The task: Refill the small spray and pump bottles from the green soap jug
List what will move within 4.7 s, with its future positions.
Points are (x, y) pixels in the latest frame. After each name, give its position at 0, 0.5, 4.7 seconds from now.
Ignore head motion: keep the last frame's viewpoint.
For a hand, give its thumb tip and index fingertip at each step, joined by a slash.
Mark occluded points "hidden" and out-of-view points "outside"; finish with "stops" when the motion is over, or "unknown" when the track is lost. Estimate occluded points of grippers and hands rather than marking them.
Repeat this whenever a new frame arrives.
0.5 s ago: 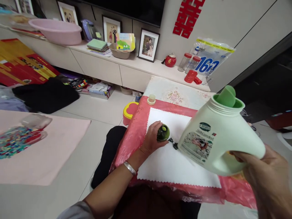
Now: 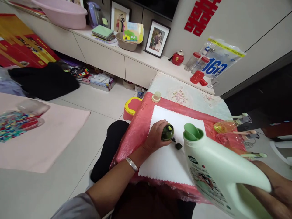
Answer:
pale green soap jug: (221, 172) (214, 167) (219, 154)
right hand: (246, 177)/(240, 168) (240, 166)/(235, 158) (244, 150)/(236, 140)

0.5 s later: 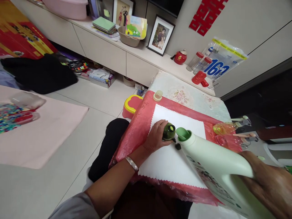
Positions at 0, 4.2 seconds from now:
pale green soap jug: (217, 170) (223, 158)
right hand: (240, 169)/(236, 161) (245, 153)/(237, 143)

